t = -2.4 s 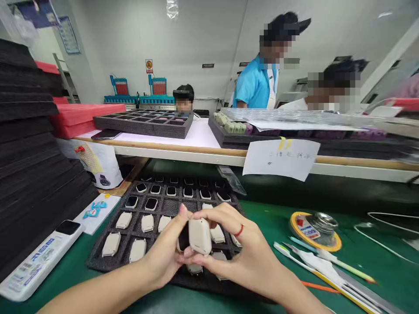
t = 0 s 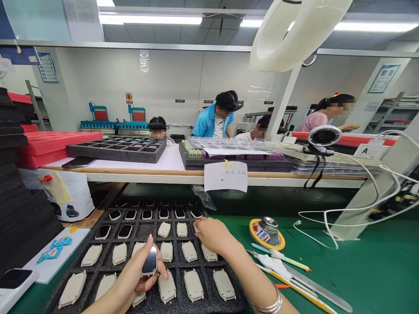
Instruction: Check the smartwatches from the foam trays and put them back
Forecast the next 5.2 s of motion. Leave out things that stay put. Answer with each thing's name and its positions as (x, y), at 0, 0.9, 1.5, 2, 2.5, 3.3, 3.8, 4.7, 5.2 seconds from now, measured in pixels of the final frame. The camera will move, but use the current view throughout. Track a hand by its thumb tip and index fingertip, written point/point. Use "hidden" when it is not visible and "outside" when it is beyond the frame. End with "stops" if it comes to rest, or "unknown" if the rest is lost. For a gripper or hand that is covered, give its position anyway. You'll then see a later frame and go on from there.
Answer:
cream smartwatch: (150, 261) (154, 259) (154, 262) (154, 260) (152, 260) (159, 243) (145, 226) (147, 232) (147, 232)
stack of cream smartwatches: hidden hidden hidden hidden hidden hidden hidden (103, 223) (101, 232)
left hand: (158, 233)/(162, 258) (149, 236)/(161, 252) (147, 235)/(164, 251) (145, 236)/(160, 251) (145, 235)/(160, 254) (152, 237)/(160, 257) (167, 261)/(166, 287) (171, 276)/(170, 299) unknown
right hand: (194, 230)/(193, 228) (166, 235)/(167, 242) (176, 237)/(169, 227) (164, 256)/(155, 253) (152, 275)/(145, 269) (155, 252)/(152, 231) (135, 230)/(137, 221) (100, 224)/(103, 216) (99, 239)/(102, 231)

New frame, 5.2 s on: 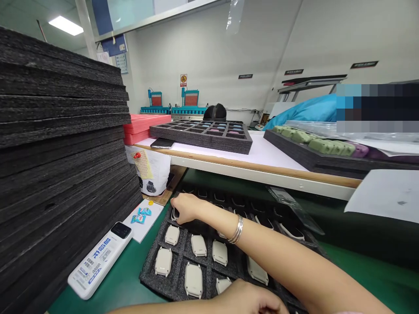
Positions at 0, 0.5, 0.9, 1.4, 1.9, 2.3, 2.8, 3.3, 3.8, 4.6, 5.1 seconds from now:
stack of cream smartwatches: (175, 212) (183, 198) (199, 202) (225, 211) outside outside outside outside (331, 313) outside (301, 274)
right hand: (175, 218)/(176, 211) (180, 202)/(178, 196) (194, 204)/(194, 200) (218, 222)/(217, 201) outside/(362, 255) outside/(387, 263) outside/(396, 304) (375, 252)/(281, 228) (404, 274)/(292, 238) outside/(362, 249) outside

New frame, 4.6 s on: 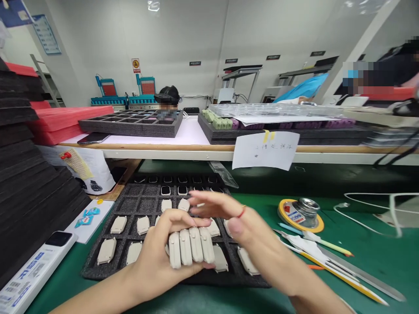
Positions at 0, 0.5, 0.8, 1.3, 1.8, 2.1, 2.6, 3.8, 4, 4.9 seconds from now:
stack of cream smartwatches: (191, 247) (183, 222) (189, 234) (192, 237) (196, 246) (191, 244) (191, 247) (194, 249) (195, 250) (194, 253)
orange plastic pry stick: (314, 268) (283, 257) (321, 227) (349, 201) (254, 228) (244, 246) (244, 245) (248, 249) (245, 239) (249, 250)
left hand: (210, 265)/(192, 227) (203, 230)/(182, 210) (206, 247)/(204, 223) (209, 249)/(195, 222) (215, 267)/(193, 231) (214, 259)/(191, 232) (212, 261)/(193, 236) (214, 263)/(195, 238) (214, 267)/(195, 240) (215, 276)/(195, 243)
right hand: (228, 217)/(196, 194) (306, 261)/(290, 261) (314, 216)/(300, 205) (318, 189)/(319, 207) (224, 233)/(219, 248) (209, 246)/(205, 256) (208, 246)/(207, 256) (206, 247)/(213, 260) (209, 248)/(214, 258) (207, 257)/(211, 264)

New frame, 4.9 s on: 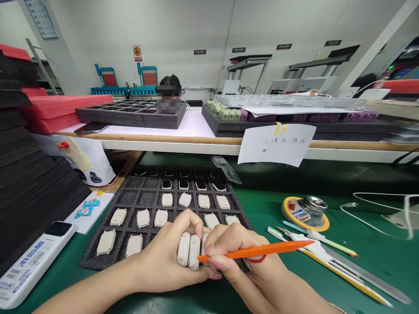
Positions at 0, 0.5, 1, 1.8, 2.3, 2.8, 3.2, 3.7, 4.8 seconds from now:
stack of cream smartwatches: (196, 250) (195, 246) (195, 245) (189, 238) (191, 242) (195, 247) (200, 257) (196, 245) (208, 257)
orange plastic pry stick: (256, 250) (270, 274) (267, 271) (260, 269) (271, 276) (281, 283) (289, 255) hidden (298, 268)
left hand: (217, 274)/(197, 239) (213, 265)/(195, 235) (216, 265)/(194, 234) (209, 256)/(184, 228) (210, 261)/(186, 231) (214, 270)/(192, 237) (223, 284)/(205, 232) (213, 267)/(206, 222) (215, 285)/(225, 230)
right hand: (211, 257)/(215, 264) (210, 261)/(215, 271) (212, 259)/(216, 268) outside unknown

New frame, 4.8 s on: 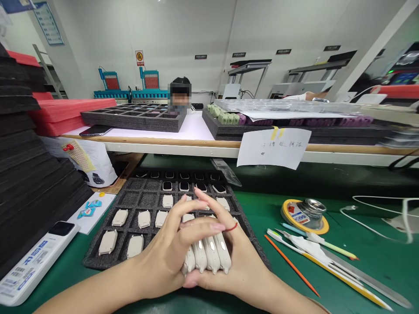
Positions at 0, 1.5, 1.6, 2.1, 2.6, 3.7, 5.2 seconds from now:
stack of cream smartwatches: (207, 254) (204, 248) (202, 248) (197, 251) (199, 260) (193, 239) (189, 240)
left hand: (213, 281)/(222, 228) (213, 252)/(212, 227) (216, 255)/(211, 227) (222, 282)/(210, 224) (217, 276)/(213, 244) (189, 217)/(210, 238) (180, 219)/(200, 223)
right hand: (184, 281)/(197, 191) (191, 258)/(194, 209) (191, 259)/(193, 210) (192, 313)/(199, 216) (224, 234)/(196, 194) (201, 264)/(207, 253) (215, 270)/(189, 262)

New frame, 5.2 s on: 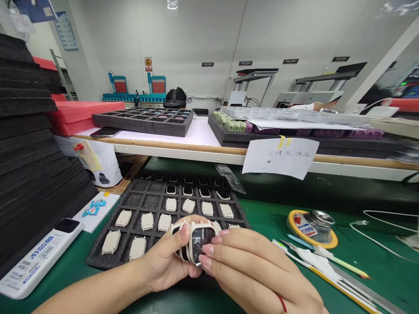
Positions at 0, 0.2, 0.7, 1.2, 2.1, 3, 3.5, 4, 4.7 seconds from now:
stack of cream smartwatches: (196, 243) (196, 244) (184, 237) (173, 213) (194, 245) (193, 243) (197, 254) (192, 248) (182, 243)
left hand: (187, 222)/(205, 227) (197, 229)/(205, 230) (193, 226)/(198, 223) (173, 196)/(179, 202) (195, 214)/(203, 236) (193, 213)/(203, 236) (194, 217)/(212, 242) (192, 214)/(207, 238) (191, 215)/(206, 232)
right hand: (221, 275)/(197, 263) (198, 271)/(198, 224) (205, 260)/(204, 221) (208, 246)/(205, 232) (206, 248)/(208, 252) (204, 252)/(207, 257) (255, 214)/(257, 206) (221, 288)/(197, 275) (205, 261)/(203, 224)

